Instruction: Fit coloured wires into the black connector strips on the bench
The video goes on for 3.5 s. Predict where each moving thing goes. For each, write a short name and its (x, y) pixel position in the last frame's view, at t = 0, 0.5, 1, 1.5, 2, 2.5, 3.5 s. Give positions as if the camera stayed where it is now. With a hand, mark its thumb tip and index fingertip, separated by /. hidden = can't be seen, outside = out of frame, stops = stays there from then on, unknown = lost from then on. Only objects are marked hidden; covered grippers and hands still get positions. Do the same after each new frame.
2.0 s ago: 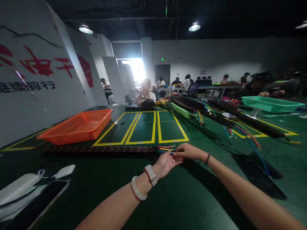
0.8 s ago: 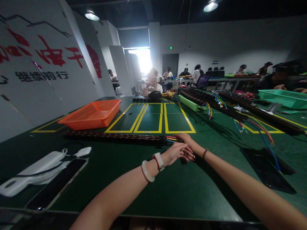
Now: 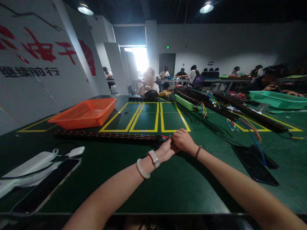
left hand: (171, 137)/(176, 139) (171, 136)/(176, 140) (170, 136)/(180, 141) (172, 138)/(182, 142) (172, 138)/(181, 141) (173, 139)/(182, 144) (189, 147)/(189, 161)
right hand: (172, 139)/(174, 142) (173, 140)/(172, 137) (175, 138)/(179, 141) (173, 134)/(176, 138) (176, 141)/(182, 144) (174, 137)/(182, 142) (172, 140)/(173, 129)

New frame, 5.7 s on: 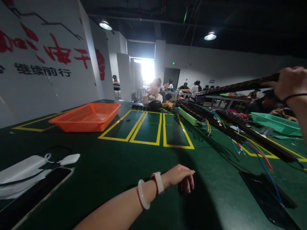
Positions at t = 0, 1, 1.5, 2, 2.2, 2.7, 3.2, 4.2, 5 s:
long black connector strip with coloured wires: (237, 87) (209, 106) (201, 111) (201, 111) (201, 111) hidden hidden hidden hidden
black connector strip with green wire and white cable tie: hidden hidden hidden hidden (212, 110) (215, 90) (185, 111) (128, 152) (132, 159)
left hand: (195, 171)/(193, 186) (193, 170)/(195, 181) (194, 169)/(195, 180) (192, 170)/(194, 181) (193, 170)/(194, 181) (195, 171)/(194, 181) (194, 174)/(194, 184) (198, 189)/(192, 197) (150, 166)/(152, 145)

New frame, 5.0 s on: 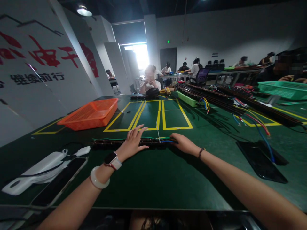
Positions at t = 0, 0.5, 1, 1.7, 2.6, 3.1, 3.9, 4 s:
black connector strip with green wire and white cable tie: (132, 143) (130, 145) (125, 145) stops
left hand: (149, 147)/(148, 129) (134, 151)/(134, 144) (151, 154)/(151, 154) (164, 145)/(175, 154) (164, 143)/(171, 149) (162, 142)/(175, 149) (163, 143)/(169, 146) (163, 144)/(168, 146)
right hand: (172, 144)/(170, 140) (164, 148)/(163, 147) (164, 146)/(162, 145) (164, 142)/(163, 145) (164, 144)/(164, 144) (163, 148)/(162, 148) (163, 148)/(165, 149) (163, 149)/(165, 150)

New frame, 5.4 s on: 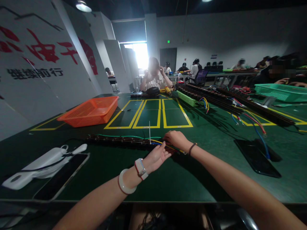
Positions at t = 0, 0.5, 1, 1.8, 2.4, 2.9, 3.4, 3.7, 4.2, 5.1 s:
black connector strip with green wire and white cable tie: (126, 141) (125, 140) (126, 141) (125, 141) (125, 140) (125, 141) (125, 140) (125, 139) (123, 135) (123, 137)
left hand: (167, 143)/(169, 143) (166, 141)/(168, 143) (167, 143)/(170, 143) (166, 143)/(170, 143) (166, 141)/(170, 141) (167, 140)/(170, 143) (166, 140)/(170, 142) (165, 139)/(169, 140) (162, 135)/(166, 136) (162, 137)/(168, 140)
right hand: (165, 138)/(167, 140) (163, 138)/(164, 141) (165, 136)/(164, 135) (165, 140)/(164, 139) (168, 143)/(170, 141) (171, 145)/(170, 145) (171, 139)/(170, 141) (169, 137)/(168, 139) (167, 135)/(166, 137) (167, 136)/(169, 139)

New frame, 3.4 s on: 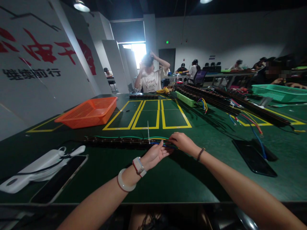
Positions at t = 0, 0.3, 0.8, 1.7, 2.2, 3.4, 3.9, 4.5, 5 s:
left hand: (165, 141)/(169, 143) (164, 140)/(168, 141) (161, 136)/(164, 137) (161, 138)/(167, 141) (161, 138)/(167, 140) (160, 141)/(165, 144) (161, 140)/(169, 143) (166, 141)/(173, 161) (169, 145)/(175, 162)
right hand: (170, 140)/(169, 142) (168, 138)/(167, 140) (166, 136)/(165, 138) (166, 137)/(167, 140) (171, 146)/(175, 147) (166, 152)/(165, 145) (168, 146)/(162, 144) (169, 148)/(167, 149) (165, 137)/(163, 132)

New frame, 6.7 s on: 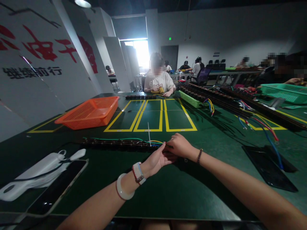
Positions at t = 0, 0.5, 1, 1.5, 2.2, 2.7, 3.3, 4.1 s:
right hand: (166, 147)/(170, 149) (168, 152)/(165, 148) (172, 156)/(174, 153) (174, 146)/(174, 145) (173, 143)/(172, 142) (173, 154)/(174, 152) (173, 143)/(175, 146) (172, 146)/(174, 146)

